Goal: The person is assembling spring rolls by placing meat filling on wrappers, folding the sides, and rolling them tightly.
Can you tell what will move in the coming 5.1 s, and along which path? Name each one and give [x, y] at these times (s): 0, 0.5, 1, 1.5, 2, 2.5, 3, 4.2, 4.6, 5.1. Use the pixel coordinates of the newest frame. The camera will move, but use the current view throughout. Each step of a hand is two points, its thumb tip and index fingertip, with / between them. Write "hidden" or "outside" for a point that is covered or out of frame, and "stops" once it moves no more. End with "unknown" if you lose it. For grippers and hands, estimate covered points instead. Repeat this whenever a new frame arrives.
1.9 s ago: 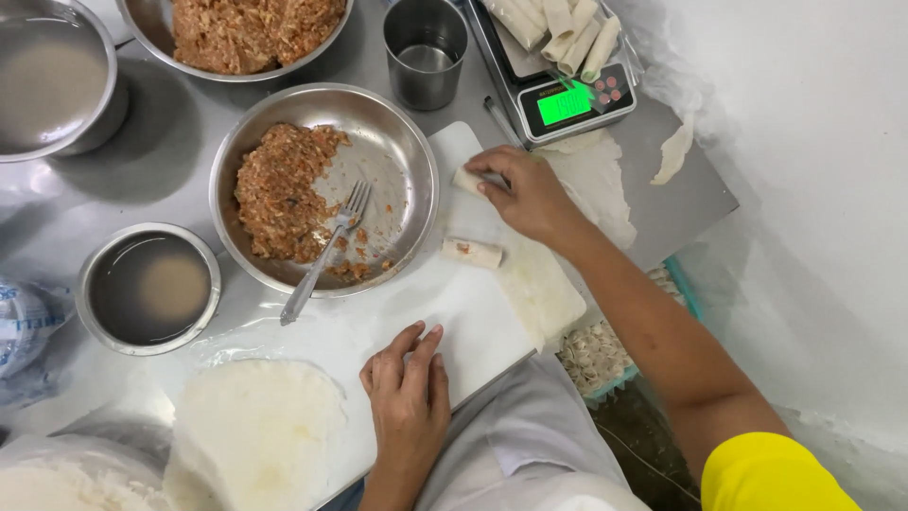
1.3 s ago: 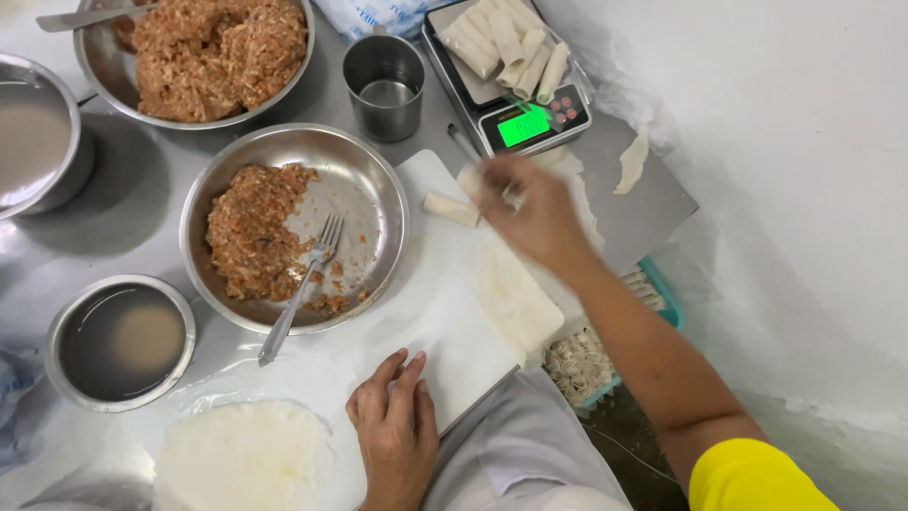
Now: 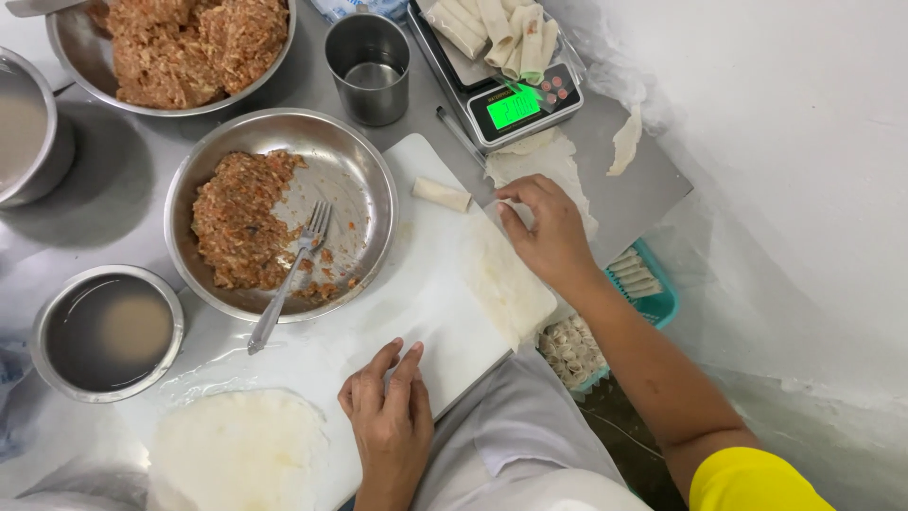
metal fork: [291, 274] [291, 274] [291, 274] [291, 274] [291, 274] [291, 274] [291, 274] [225, 268] [269, 289] [381, 414]
rolled spring roll: [441, 194] [440, 195] [453, 165] [415, 180] stops
spring roll wrapper: [508, 284] [508, 284] [508, 284] [508, 284] [509, 273] [474, 445] [399, 364] [387, 378] stops
left hand: [409, 372]/[421, 350] [409, 372]/[421, 351] [409, 371]/[420, 349] [410, 369]/[419, 348] [411, 372]/[425, 352] [457, 416]/[444, 412] [364, 438]/[390, 408] [182, 312]/[197, 304] [254, 314]/[271, 298] [344, 459]/[363, 431]
right hand: [505, 207]/[496, 197] [438, 213]/[440, 184] [452, 179]/[453, 151] [438, 298]/[429, 285] [492, 307]/[497, 296] [505, 414]/[526, 386] [487, 373]/[466, 391] [394, 416]/[377, 338] [426, 394]/[405, 337] [440, 398]/[427, 336]

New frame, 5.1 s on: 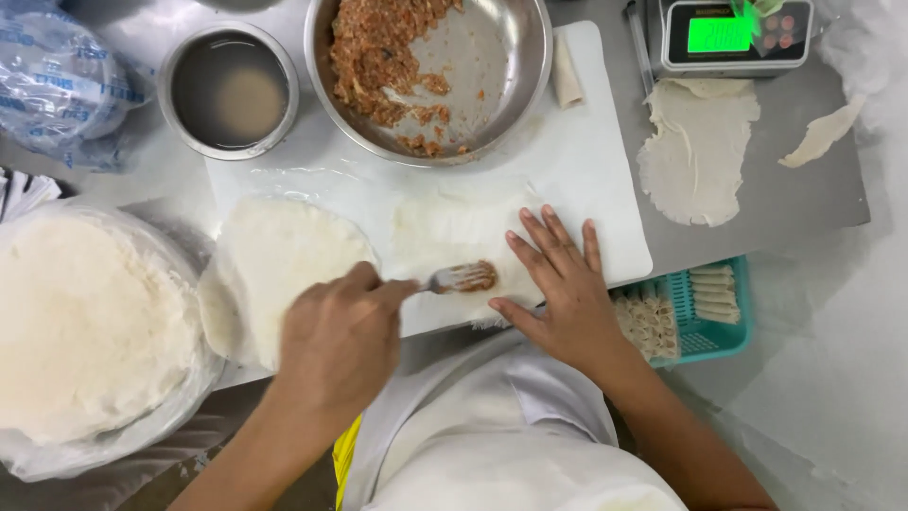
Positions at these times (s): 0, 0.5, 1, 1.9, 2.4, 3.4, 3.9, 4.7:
metal fork: [437, 282] [415, 267] [382, 120] [445, 270] [386, 110] [387, 128] stops
spring roll wrapper: [465, 251] [465, 251] [465, 251] [465, 251] [465, 251] [466, 236] [458, 228] [482, 224]
left hand: [386, 307]/[411, 292] [359, 283]/[385, 277] [333, 134]/[354, 130] [402, 279]/[422, 273] [352, 153]/[369, 141] [420, 266]/[420, 264] [451, 265]/[461, 252] [441, 263]/[457, 244]
right hand: [489, 300]/[505, 236] [479, 304]/[497, 233] [480, 306]/[497, 234] [497, 306]/[520, 234] [500, 314]/[518, 240] [520, 251]/[522, 252] [475, 261]/[468, 252] [561, 242]/[558, 231]

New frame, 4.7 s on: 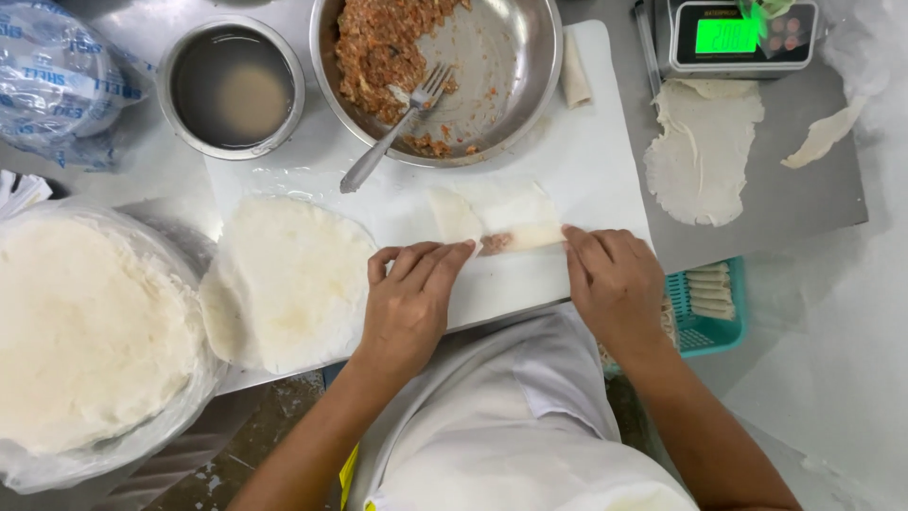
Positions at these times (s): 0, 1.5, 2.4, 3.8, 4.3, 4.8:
spring roll wrapper: [497, 227] [487, 254] [490, 255] [481, 244] [487, 239] [490, 231]
left hand: [452, 265]/[468, 246] [196, 147]/[231, 81] [440, 240]/[477, 207] [478, 263]/[484, 250] [475, 236]/[478, 230] [473, 241]/[474, 222]
right hand: [570, 243]/[567, 233] [487, 309]/[471, 283] [485, 307]/[468, 287] [500, 253]/[497, 247] [497, 225]/[497, 232] [496, 245]/[494, 230]

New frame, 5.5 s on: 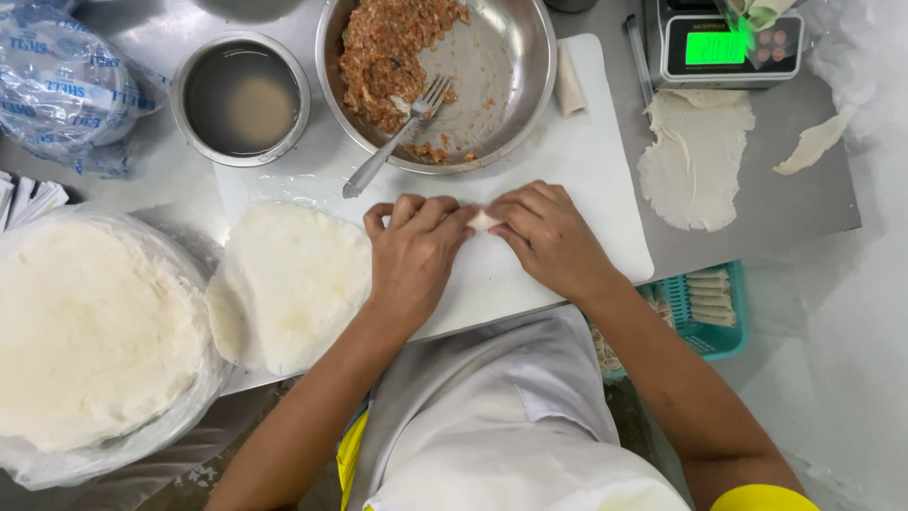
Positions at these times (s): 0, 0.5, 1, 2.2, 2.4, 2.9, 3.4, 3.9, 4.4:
spring roll wrapper: [482, 221] [496, 297] [503, 260] outside outside stops
torn spring roll wrapper: [694, 160] [694, 160] [694, 160] [694, 160] [694, 160] [694, 160] [694, 160] [696, 132] [799, 171]
left hand: [467, 226]/[469, 211] [479, 302]/[479, 289] [486, 269]/[487, 261] [493, 266]/[502, 246] [490, 265]/[501, 247] [488, 272]/[508, 259] [483, 274]/[506, 258] stops
right hand: [490, 224]/[489, 215] [510, 302]/[502, 286] [504, 256]/[502, 249] outside outside [827, 43]/[826, 37] outside [641, 153]/[665, 137] [867, 161]/[877, 170]

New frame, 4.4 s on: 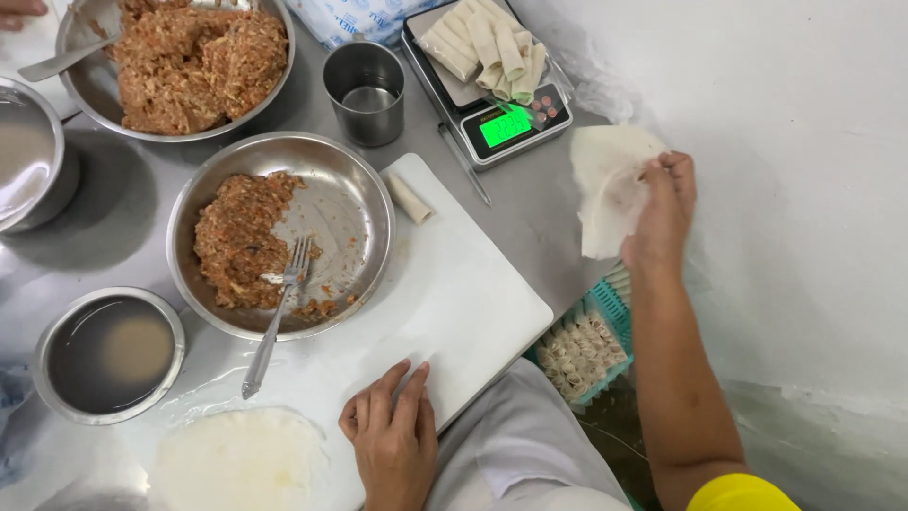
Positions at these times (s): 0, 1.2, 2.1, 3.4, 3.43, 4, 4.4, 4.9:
torn spring roll wrapper: [614, 187] [459, 384] [424, 356] [549, 233] stops
round spring roll wrapper: [241, 463] [241, 463] [241, 463] [241, 463] [241, 463] [224, 488] [351, 464] [409, 401]
left hand: [415, 393]/[425, 368] [381, 399]/[384, 399] [370, 396]/[372, 379] [426, 414]/[433, 390] [426, 418]/[433, 396] [299, 484]/[297, 475] [385, 481]/[390, 455] [409, 400]/[415, 380]
right hand: [650, 166]/[658, 170] [507, 336]/[496, 337] [496, 330]/[476, 329] [509, 304]/[508, 296] [506, 312]/[503, 303] [395, 433]/[383, 426] [421, 401]/[405, 375] [497, 401]/[489, 389]

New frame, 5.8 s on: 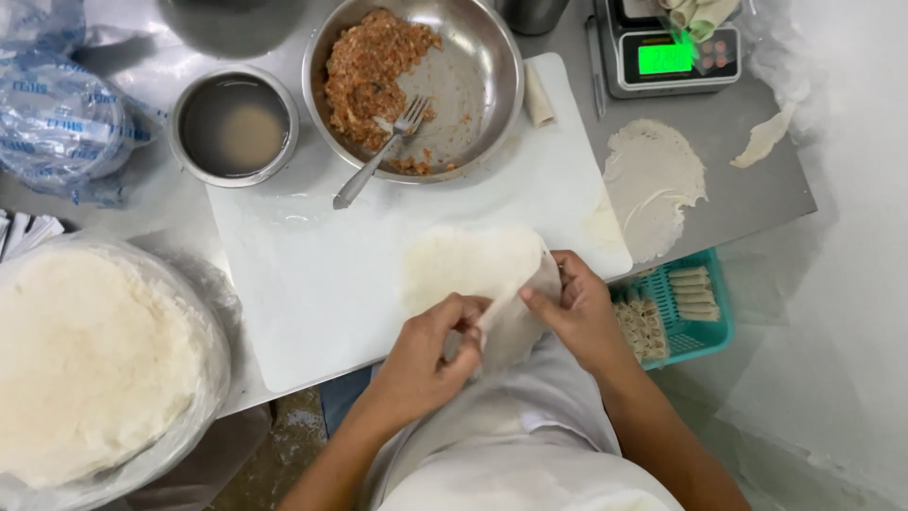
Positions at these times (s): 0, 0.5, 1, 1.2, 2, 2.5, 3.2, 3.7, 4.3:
metal fork: [382, 150] [382, 150] [382, 150] [382, 150] [382, 150] [382, 150] [382, 150] [390, 120] [344, 94]
round spring roll wrapper: [480, 287] [489, 306] [493, 308] [495, 320] [531, 279] [463, 358] [460, 262] [443, 251] [443, 251]
round spring roll wrapper: hidden hidden hidden hidden [338, 289] [260, 300] stops
left hand: [471, 338]/[475, 335] [459, 284]/[460, 274] [484, 305]/[479, 279] [460, 305]/[465, 278] [326, 314]/[313, 271] [470, 366]/[462, 296] [398, 308]/[410, 313] [353, 142]/[365, 138] [302, 111]/[323, 117]
right hand: [524, 290]/[531, 264] [532, 291]/[531, 296] [504, 293]/[504, 291] [525, 282]/[521, 273] [562, 237]/[552, 246] [485, 346]/[486, 373] [545, 279]/[535, 289] [441, 286]/[440, 233] [432, 299]/[439, 228]

